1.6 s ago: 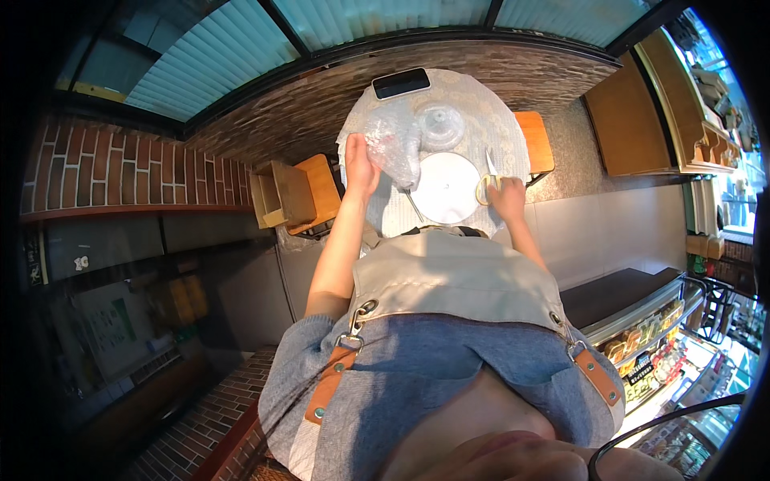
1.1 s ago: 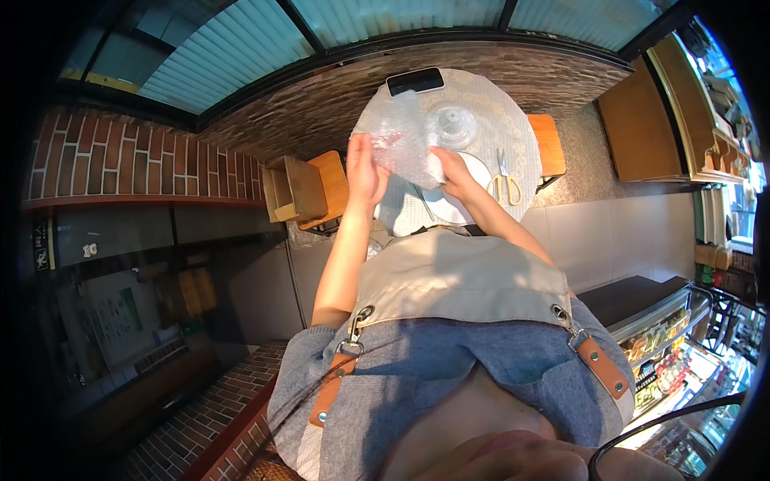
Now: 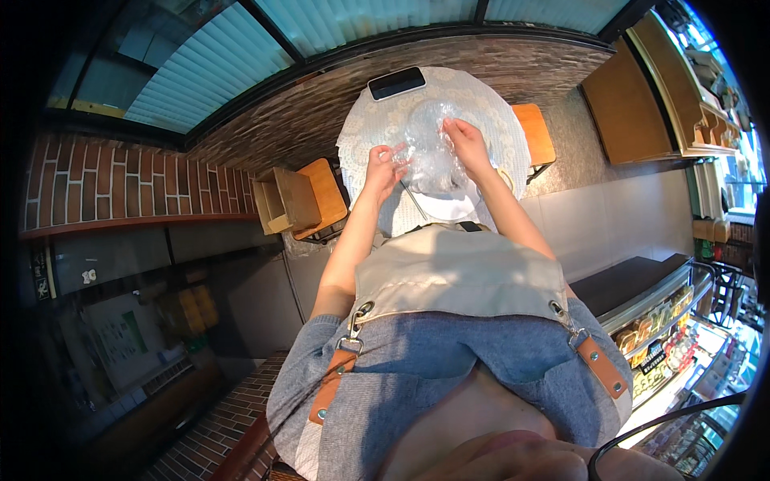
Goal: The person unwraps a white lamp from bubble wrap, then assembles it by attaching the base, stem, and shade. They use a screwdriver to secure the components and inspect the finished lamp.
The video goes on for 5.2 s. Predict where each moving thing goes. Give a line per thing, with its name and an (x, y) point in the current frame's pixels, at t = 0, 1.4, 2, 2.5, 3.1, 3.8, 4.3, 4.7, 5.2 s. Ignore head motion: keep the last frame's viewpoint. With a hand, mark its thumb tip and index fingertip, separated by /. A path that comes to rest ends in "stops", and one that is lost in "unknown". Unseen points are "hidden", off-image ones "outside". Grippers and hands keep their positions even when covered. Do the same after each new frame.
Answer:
white turned lamp stem: (421, 166) (392, 165) (372, 146) (397, 153) hidden hidden hidden hidden hidden
white domed lamp base: (430, 123) (430, 123) (420, 122) (438, 112) (428, 154) (435, 163) (428, 183) (431, 206) (423, 218)
clear bubble wrap bag: (431, 150) (492, 129) stops
clear bubble wrap bag: (435, 121) (435, 121) (421, 123) (441, 113) (430, 155) (437, 161) (426, 179) (434, 201) (431, 210)
left hand: (401, 162)/(392, 148) (402, 164)/(398, 147) (383, 173)/(375, 166) (391, 176)/(372, 160) (402, 148)/(396, 146) (426, 163)/(417, 152) (433, 193)/(430, 186) (423, 157)/(412, 176) (444, 152)/(438, 166)
right hand: (446, 123)/(439, 131) (529, 158)/(535, 153) (427, 136)/(423, 121) (479, 100)/(470, 96) (475, 135)/(476, 130) (459, 144)/(457, 147) (433, 177)/(439, 169) (439, 186)/(451, 187) (446, 159)/(444, 146)

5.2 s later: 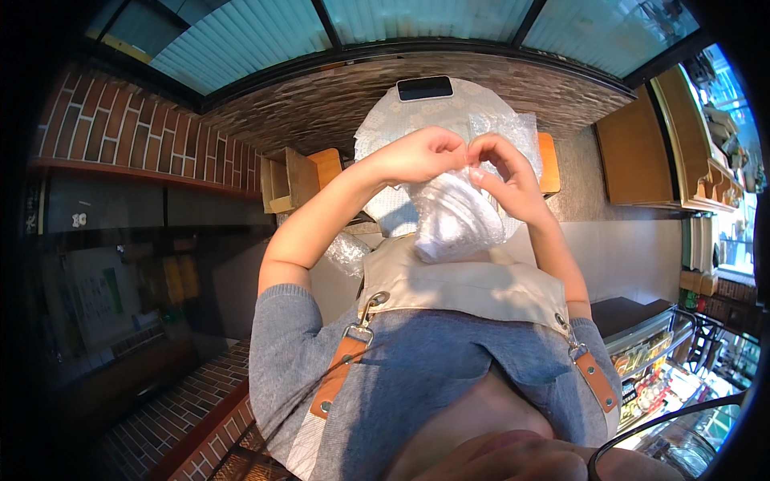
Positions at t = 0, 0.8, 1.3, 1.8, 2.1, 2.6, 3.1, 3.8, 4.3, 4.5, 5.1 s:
yellow-handled scissors: hidden hidden (499, 194) (501, 205) (504, 227) (469, 206) (467, 200) (473, 197) (475, 203) (471, 197) (497, 209)
white domed lamp base: (455, 214) (470, 210) (443, 181) (445, 206) (444, 208) (445, 171) (448, 169) (460, 174) (462, 177) (452, 172) (427, 159)
clear bubble wrap bag: (455, 210) (468, 206) (443, 178) (445, 206) (444, 208) (445, 171) (448, 169) (460, 174) (462, 177) (452, 172) (428, 156)
left hand: (470, 160)/(461, 172) (470, 172)/(462, 181) (434, 190)/(419, 189) (434, 211)/(433, 199) (433, 207)/(433, 204) (433, 163)/(427, 159) (436, 158)/(431, 157) (451, 180)/(450, 178) (451, 189)/(456, 181) (440, 171)/(448, 167) (403, 123)/(401, 120)
right hand: (474, 166)/(473, 154) (472, 205)/(487, 197) (503, 199)/(511, 198) (501, 215)/(515, 211) (500, 229)/(505, 231) (477, 211)/(464, 217) (472, 208)/(463, 217) (467, 198)/(468, 212) (466, 206)/(471, 216) (469, 202)/(470, 217) (503, 217)/(488, 230)

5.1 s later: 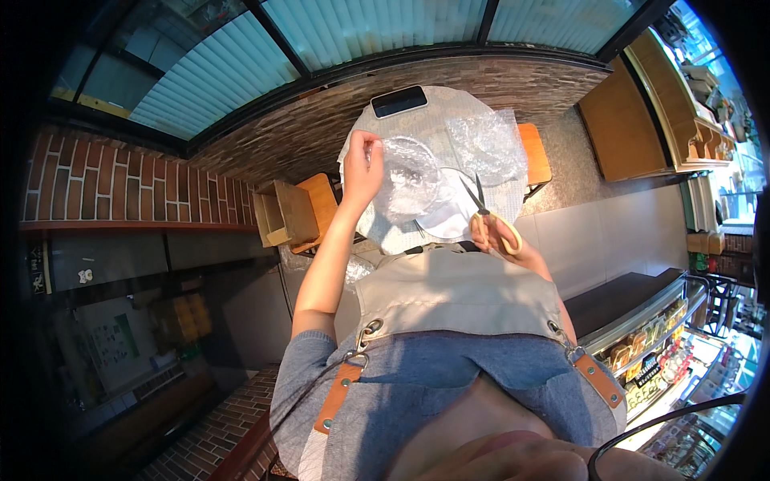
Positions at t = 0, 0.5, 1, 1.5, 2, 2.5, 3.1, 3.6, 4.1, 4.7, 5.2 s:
yellow-handled scissors: (485, 214) (496, 207) (507, 217) (507, 217) (507, 217) (507, 217) (507, 217) (507, 217) (507, 217) (507, 217) hidden
white domed lamp base: (404, 178) (405, 175) (414, 205) (431, 201) (399, 187) (436, 190) (432, 207) (476, 194) (485, 207) (478, 188) (467, 207)
clear bubble wrap bag: (404, 176) (405, 174) (412, 197) (436, 193) (404, 188) (433, 181) (431, 204) (484, 192) (495, 199) (481, 184) (467, 204)
left hand: (379, 143)/(377, 140) (368, 142)/(365, 141) (402, 166)/(390, 176) (399, 186)/(396, 179) (384, 179)/(364, 186) (415, 171)/(404, 191) (408, 191)/(396, 185) (464, 194)/(463, 163) (476, 212)/(463, 204) (446, 198)/(438, 188) (442, 198)/(435, 179)
right hand: (492, 220)/(480, 236) (492, 217)/(503, 209) (431, 194)/(437, 176) (479, 159)/(474, 163) (448, 168)/(457, 154) (420, 204)/(423, 196) (444, 219)/(454, 218) (507, 170)/(506, 182) (523, 163)/(520, 171) (511, 161)/(507, 177) (473, 182)/(478, 185)

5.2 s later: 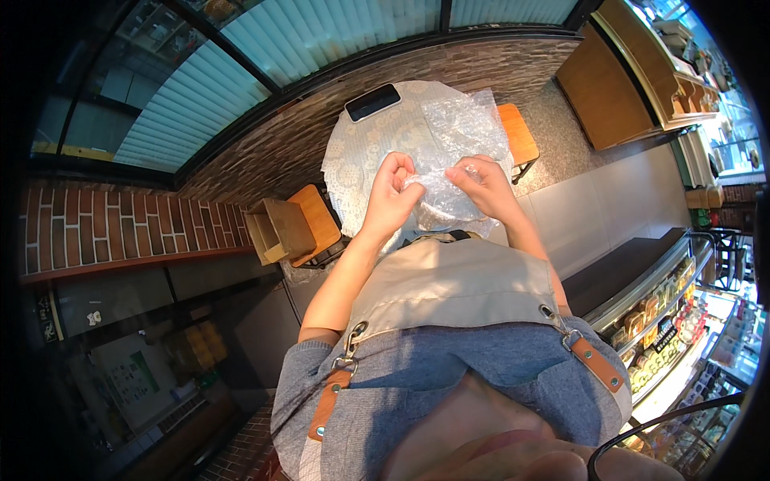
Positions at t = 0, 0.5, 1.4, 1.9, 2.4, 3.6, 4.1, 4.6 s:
white domed lamp base: (449, 197) (442, 191) (461, 214) (448, 197) (436, 181) (443, 193) (443, 193) (466, 159)
clear bubble wrap bag: (448, 194) (442, 185) (465, 214) (472, 213) (453, 177) (446, 182) (453, 192) (265, 205)
left hand: (422, 192)/(412, 175) (421, 200)/(408, 188) (446, 209)/(463, 195) (456, 216)/(456, 206) (462, 225)/(450, 224) (383, 190)/(395, 194) (416, 177)/(418, 174) (239, 230)/(239, 233)
right hand: (451, 171)/(457, 173) (463, 156)/(475, 175) (456, 161)/(464, 179) (452, 152)/(467, 166) (471, 147)/(476, 157) (467, 163)/(456, 192) (453, 209)/(449, 198) (498, 157)/(478, 151)

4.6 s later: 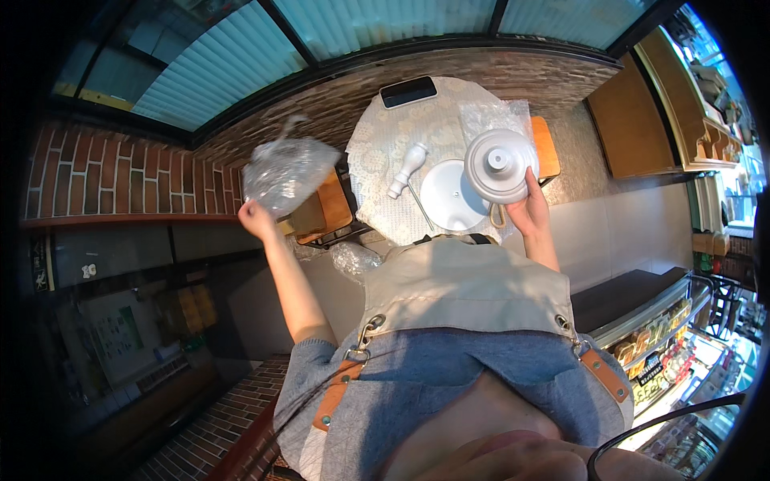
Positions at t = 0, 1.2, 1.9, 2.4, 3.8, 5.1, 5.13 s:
white turned lamp stem: (408, 168) (408, 168) (408, 168) hidden (403, 167) (480, 191) (481, 191)
white domed lamp base: (500, 166) (501, 201) (482, 185) (464, 175) (464, 193) (457, 199) (457, 199)
flat round white plate: (455, 195) (464, 199) (460, 151) (438, 140) (414, 137) stops
left hand: (257, 193)/(256, 195) (430, 187)/(426, 181) (463, 191)/(467, 178) (411, 135)/(413, 123) (417, 185)/(412, 168) (463, 207)/(469, 188) (463, 207)/(469, 188)
right hand: (531, 171)/(513, 161) (501, 206)/(498, 205) (486, 180)/(476, 171) (482, 178)/(472, 170) (479, 194)/(473, 192) (463, 211)/(473, 183) (462, 211)/(475, 182)

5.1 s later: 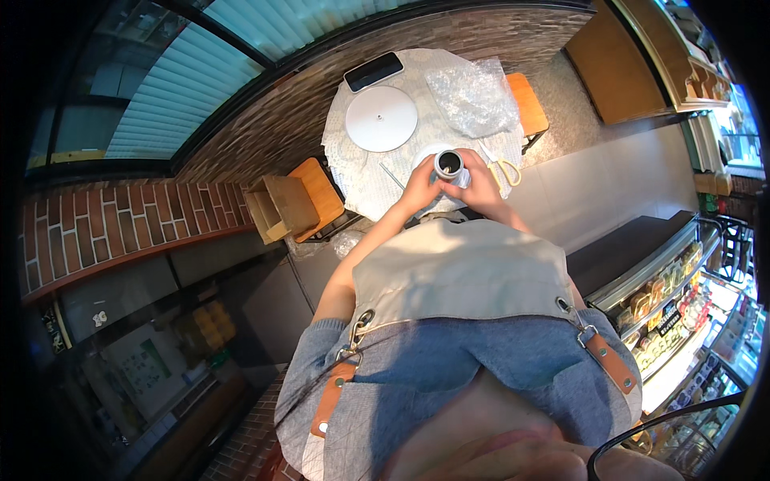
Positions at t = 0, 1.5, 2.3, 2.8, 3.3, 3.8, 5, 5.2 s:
white turned lamp stem: (450, 168) (446, 154) (419, 165) (411, 182) hidden hidden (418, 190) (420, 188)
flat round white plate: (381, 118) (381, 118) (383, 115) (375, 96) (435, 163) (443, 160) (481, 131) (485, 131)
left hand: (445, 181)/(448, 159) (442, 191)/(449, 161) (379, 136)/(377, 137) (363, 126)/(355, 118) (453, 200)/(456, 192) (451, 206)/(460, 200) (421, 175)/(426, 145) (425, 175)/(431, 147)
right hand: (445, 186)/(451, 153) (448, 184)/(450, 152) (452, 171)/(462, 142) (456, 169)/(467, 140) (476, 167)/(473, 148) (472, 175)/(474, 153) (474, 166)/(475, 147) (474, 165)/(474, 146)

